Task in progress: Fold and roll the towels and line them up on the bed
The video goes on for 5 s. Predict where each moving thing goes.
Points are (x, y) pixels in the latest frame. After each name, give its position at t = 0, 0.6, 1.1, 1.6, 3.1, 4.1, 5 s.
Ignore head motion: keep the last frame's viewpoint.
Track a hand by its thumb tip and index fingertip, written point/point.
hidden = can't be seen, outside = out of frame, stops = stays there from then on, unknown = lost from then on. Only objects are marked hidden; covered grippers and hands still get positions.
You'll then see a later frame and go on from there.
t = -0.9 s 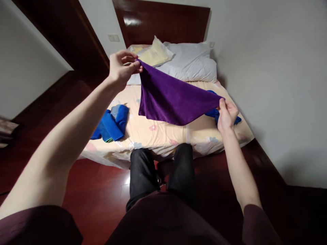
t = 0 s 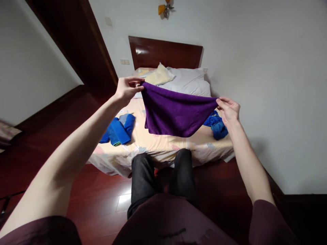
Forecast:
purple towel: (177, 112) (175, 124) (168, 129) (165, 112) (163, 134) stops
left hand: (145, 89)/(144, 81) (143, 106)/(141, 103) (144, 110)/(142, 108) (142, 112)/(140, 111) (144, 149)/(141, 148) (145, 149)/(149, 146) (145, 147)/(147, 145)
right hand: (214, 98)/(220, 99) (217, 114)/(223, 113) (195, 112)/(198, 110) (188, 117)/(191, 113) unknown

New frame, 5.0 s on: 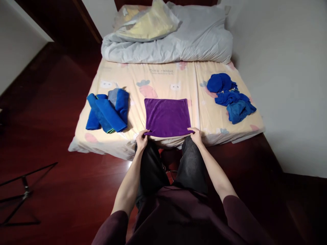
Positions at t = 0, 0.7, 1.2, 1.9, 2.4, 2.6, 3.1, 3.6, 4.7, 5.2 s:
left hand: (147, 134)/(149, 131) (143, 131)/(145, 132) (143, 130)/(145, 133) (142, 131)/(143, 133) (142, 130)/(143, 132) (142, 130)/(143, 132) (142, 130)/(142, 131) (152, 138)/(153, 133) (146, 137)/(150, 130) (145, 137)/(148, 129)
right hand: (192, 134)/(187, 130) (191, 128)/(190, 129) (190, 128)/(190, 129) (190, 126)/(190, 130) (190, 127)/(190, 129) (190, 127)/(189, 128) (190, 127)/(189, 128) (190, 127)/(189, 127) (184, 134)/(182, 129) (190, 132)/(185, 126)

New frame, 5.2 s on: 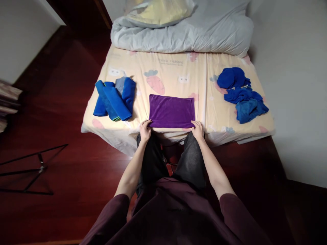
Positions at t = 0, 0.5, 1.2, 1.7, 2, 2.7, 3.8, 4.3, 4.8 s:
left hand: (149, 128)/(153, 121) (148, 125)/(151, 122) (148, 122)/(148, 121) (147, 122)/(147, 122) (146, 122)/(147, 122) (145, 123)/(144, 123) (158, 129)/(157, 121) (150, 128)/(152, 121) (148, 124)/(150, 122)
right hand: (194, 128)/(189, 121) (196, 127)/(192, 121) (195, 125)/(193, 121) (194, 125)/(192, 122) (195, 122)/(194, 123) (194, 123)/(194, 124) (187, 126)/(188, 121) (192, 128)/(189, 121) (194, 127)/(190, 121)

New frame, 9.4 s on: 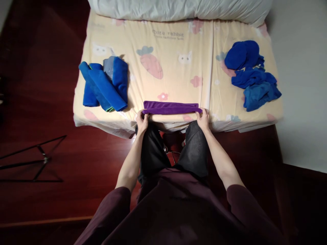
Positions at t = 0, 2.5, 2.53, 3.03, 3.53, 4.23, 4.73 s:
purple towel: (171, 108) (175, 106) (176, 105) (152, 78) (111, 75) (110, 80) (113, 80)
left hand: (147, 112)/(147, 111) (161, 88)/(160, 88) (161, 88)/(160, 88) (153, 60)/(151, 51) (107, 60)/(105, 49) (108, 70)/(108, 59) (113, 72)/(106, 55)
right hand: (197, 112)/(197, 109) (194, 124)/(200, 115) (194, 124)/(200, 115) (154, 103)/(158, 87) (114, 98)/(121, 88) (114, 96)/(120, 87) (113, 96)/(119, 86)

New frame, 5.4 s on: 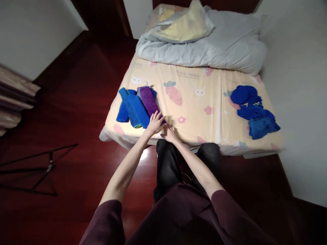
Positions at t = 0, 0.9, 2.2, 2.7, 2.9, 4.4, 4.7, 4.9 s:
purple towel: (150, 102) (152, 106) (152, 110) stops
blue towel: (263, 127) (261, 127) outside (242, 165) (218, 192) (188, 174) (162, 180) (152, 179)
left hand: (169, 125)/(166, 117) (153, 129)/(155, 125) (189, 166)/(190, 163) (218, 178)/(219, 166) (207, 176)/(207, 175) (156, 161)/(156, 161) unknown
right hand: (160, 135)/(164, 125) (247, 137)/(247, 134) outside (254, 163)/(246, 169) (215, 172)/(209, 174) (213, 200)/(215, 202) (210, 213)/(216, 216) (209, 209)/(209, 208)

